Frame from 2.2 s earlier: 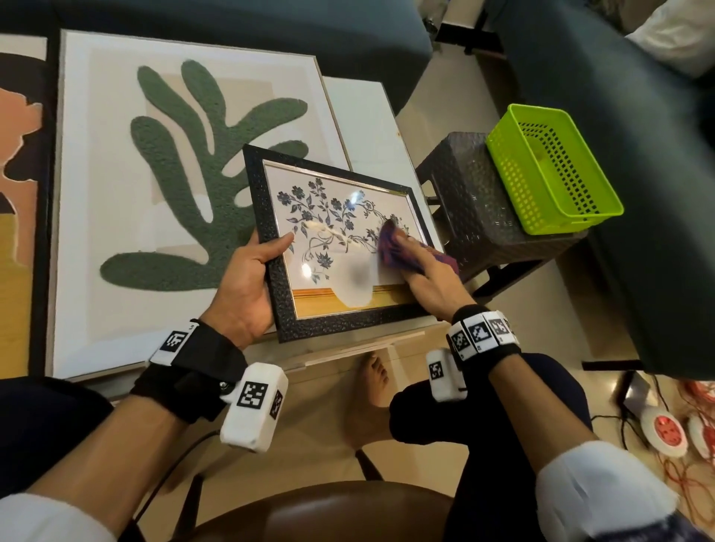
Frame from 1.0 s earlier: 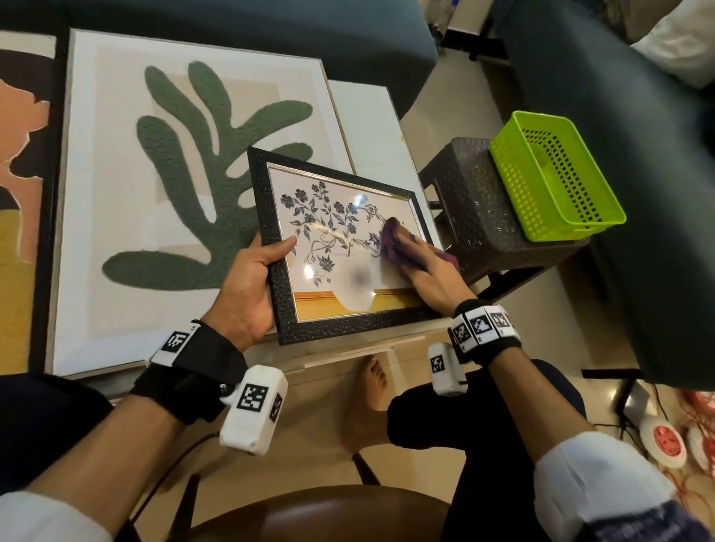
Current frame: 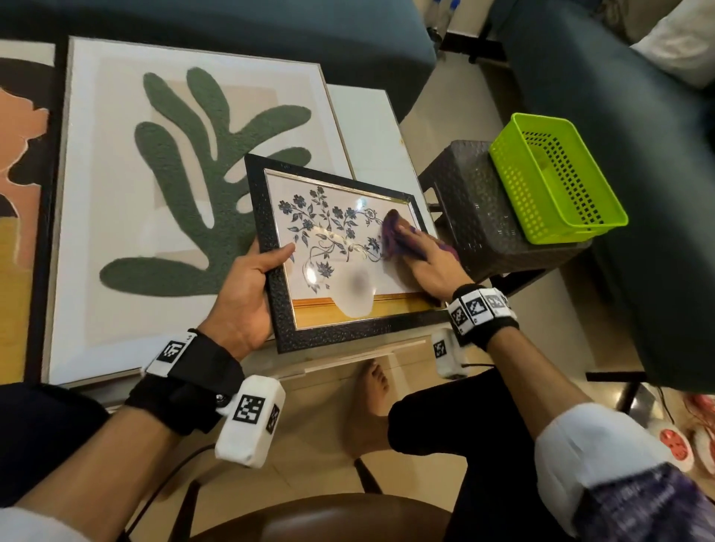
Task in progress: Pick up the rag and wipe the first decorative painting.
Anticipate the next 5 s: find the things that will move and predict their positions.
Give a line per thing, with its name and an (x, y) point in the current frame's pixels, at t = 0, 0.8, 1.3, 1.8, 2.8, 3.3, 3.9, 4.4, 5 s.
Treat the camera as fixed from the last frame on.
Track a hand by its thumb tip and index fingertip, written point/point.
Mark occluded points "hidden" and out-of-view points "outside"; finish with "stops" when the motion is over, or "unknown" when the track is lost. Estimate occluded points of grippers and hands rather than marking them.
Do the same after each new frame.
purple checkered rag: (402, 238) (386, 231) (375, 232) (391, 225) (391, 216) (364, 220) (381, 209) (365, 208) (353, 213)
right hand: (406, 255)/(397, 224) (390, 250)/(383, 220) (386, 254)/(367, 223) (394, 244)/(388, 218) (402, 240)/(385, 208) (382, 243)/(361, 211) (394, 234)/(381, 204) (383, 232)/(364, 201) (376, 238)/(348, 205)

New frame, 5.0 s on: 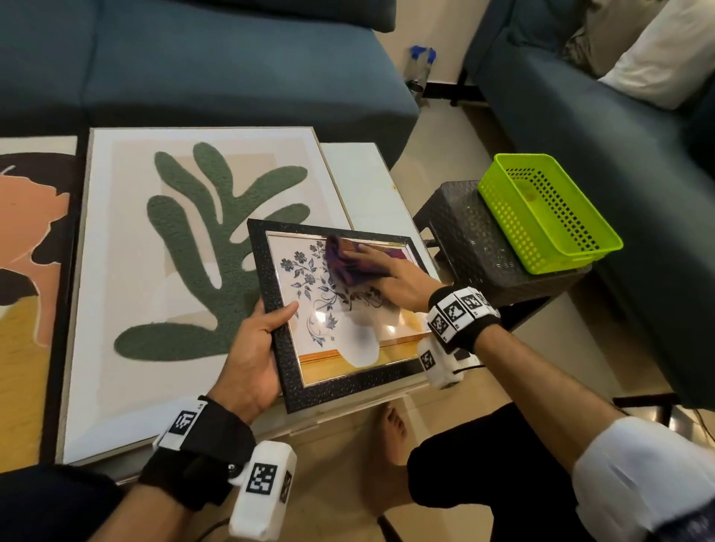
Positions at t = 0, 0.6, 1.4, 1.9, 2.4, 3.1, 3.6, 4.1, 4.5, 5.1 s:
purple checkered rag: (353, 262) (388, 245) (298, 250) (289, 254) (321, 318) (355, 383) (408, 362) (438, 331) (425, 309) (397, 242)
left hand: (300, 309)/(303, 281) (300, 308)/(303, 281) (299, 329)/(305, 288) (281, 321)/(287, 303) (282, 306)/(310, 296) (291, 309)/(302, 287) (291, 309)/(301, 287) (290, 308)/(301, 287) (289, 309)/(300, 289) (289, 313)/(296, 291)
right hand: (378, 283)/(348, 254) (398, 265)/(385, 238) (317, 271)/(298, 234) (313, 279)/(280, 241) (332, 350)/(296, 307) (378, 420)/(321, 374) (425, 385)/(389, 360) (441, 339)/(430, 326) (432, 318)/(422, 303) (396, 245)/(398, 242)

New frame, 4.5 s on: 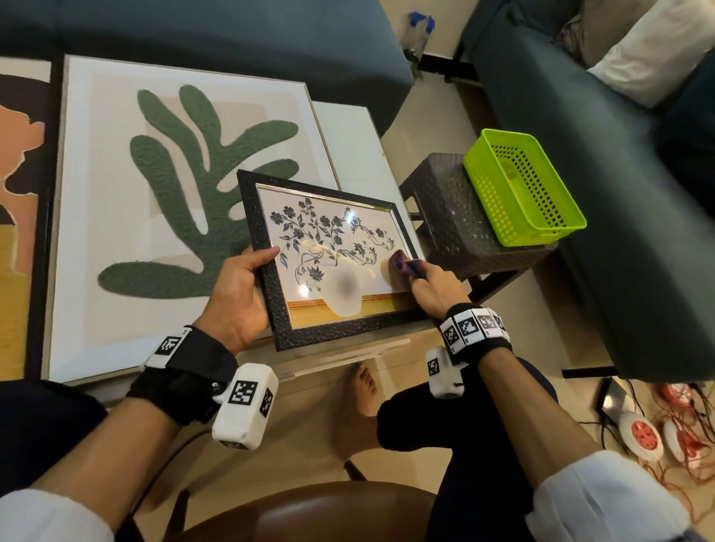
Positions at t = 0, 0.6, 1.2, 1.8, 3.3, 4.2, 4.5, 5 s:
purple checkered rag: (404, 269) (383, 205) (378, 194) (368, 194) (247, 205) (307, 348) (327, 360) (405, 327)
left hand: (278, 255)/(289, 237) (277, 259)/(284, 240) (256, 231)/(289, 231) (259, 232)/(284, 229) (228, 230)/(272, 222) (263, 239)/(277, 228) (259, 241)/(274, 228) (256, 240)/(271, 225)
right hand: (410, 277)/(402, 264) (382, 207)/(384, 205) (376, 203)/(380, 200) (368, 204)/(370, 204) (254, 216)/(246, 210) (310, 391)/(277, 339) (332, 397)/(307, 348) (399, 351)/(390, 317)

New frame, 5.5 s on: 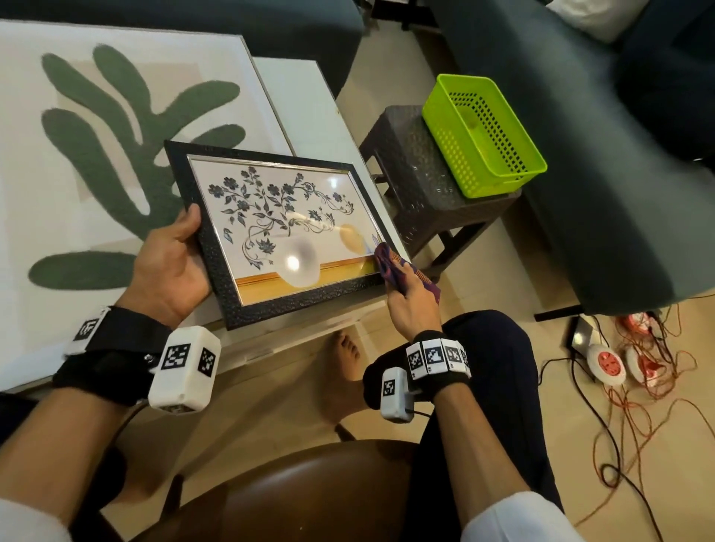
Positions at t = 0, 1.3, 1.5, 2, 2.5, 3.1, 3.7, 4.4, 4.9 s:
small black-framed floral picture: (288, 228) (287, 230) (285, 230) (281, 233) (289, 231) (300, 233) (301, 232) (323, 222) (318, 218)
purple checkered rag: (400, 272) (337, 151) (332, 148) (213, 126) (194, 93) (389, 162) (408, 127) (519, 66) (478, 115)
left hand: (202, 210)/(215, 192) (213, 215)/(222, 193) (214, 215)/(222, 192) (213, 216)/(222, 195) (210, 219)/(219, 199) (205, 207)/(226, 191) (193, 189)/(222, 173) (223, 177)/(250, 166) (220, 176)/(248, 165)
right hand: (389, 285)/(392, 257) (342, 170)/(347, 173) (334, 163)/(341, 168) (234, 151)/(243, 156) (229, 81)/(227, 99) (398, 139)/(390, 136) (397, 106)/(392, 107) (511, 83)/(523, 86) (469, 119)/(475, 136)

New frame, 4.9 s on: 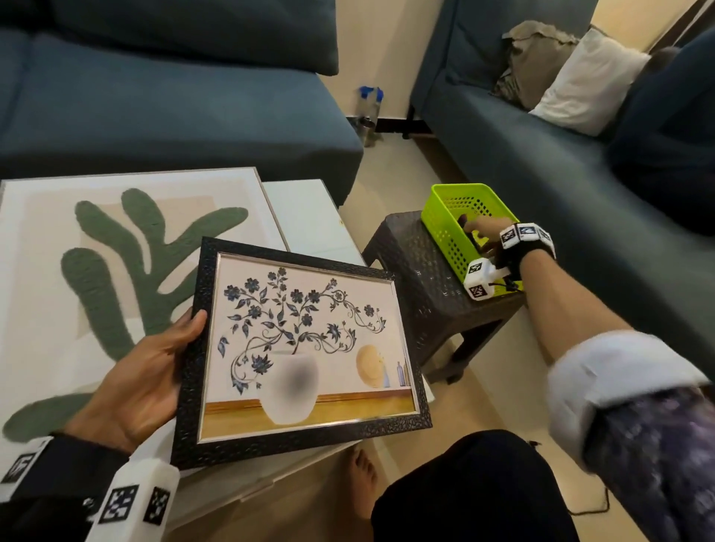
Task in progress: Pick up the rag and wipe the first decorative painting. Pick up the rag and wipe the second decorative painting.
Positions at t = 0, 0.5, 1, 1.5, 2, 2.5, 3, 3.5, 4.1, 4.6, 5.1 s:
small black-framed floral picture: (309, 349) (304, 343) (329, 279) (377, 257) (372, 256) (373, 265) stops
purple checkered rag: (471, 230) (478, 251) stops
left hand: (207, 316)/(237, 300) (192, 294)/(225, 283) (156, 200)/(187, 223) (309, 265)/(333, 271) (342, 281)/(341, 281) (337, 283)/(336, 292) (342, 290)/(328, 299) (332, 292)/(330, 309) (138, 393)/(145, 404) (24, 450)/outside (13, 438)/outside
right hand: (465, 228)/(474, 241) (344, 262)/(355, 281) (416, 228)/(413, 252) (450, 246)/(442, 267) (440, 251)/(441, 245) (438, 262)/(440, 251) (431, 271)/(439, 262) (396, 268)/(394, 259) (319, 360)/(329, 354) (304, 364)/(323, 366) (302, 359)/(321, 377)

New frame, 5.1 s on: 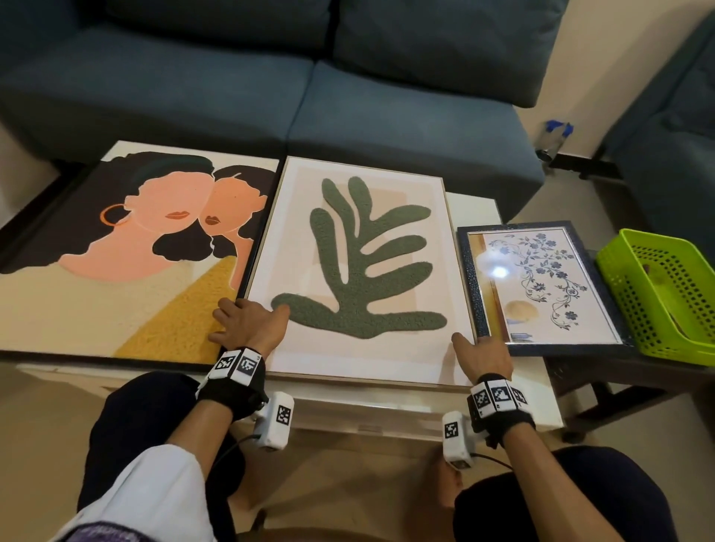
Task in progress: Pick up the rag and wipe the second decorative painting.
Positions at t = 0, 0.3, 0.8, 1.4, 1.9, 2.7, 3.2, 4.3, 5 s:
purple checkered rag: (667, 304) (667, 304) (667, 304) (667, 304) (667, 304) (667, 304) (667, 304) (665, 302) (687, 288)
large green leaf painting: (361, 258) (361, 258) (359, 258) (361, 253) (363, 251) (362, 250) (366, 254) (385, 263) (384, 263)
left hand: (280, 308)/(242, 311) (282, 313)/(241, 310) (280, 313)/(243, 311) (283, 310)/(248, 307) (258, 313)/(226, 314) (338, 326)/(349, 325) (341, 337)/(346, 334) (378, 357)/(348, 338) (366, 361)/(340, 331)
right hand: (455, 337)/(465, 358) (459, 335)/(468, 356) (466, 339)/(469, 350) (482, 316)/(478, 326) (485, 317)/(480, 326) (490, 316)/(492, 329) (492, 330)/(486, 329) (651, 290)/(673, 335) (696, 291)/(703, 302)

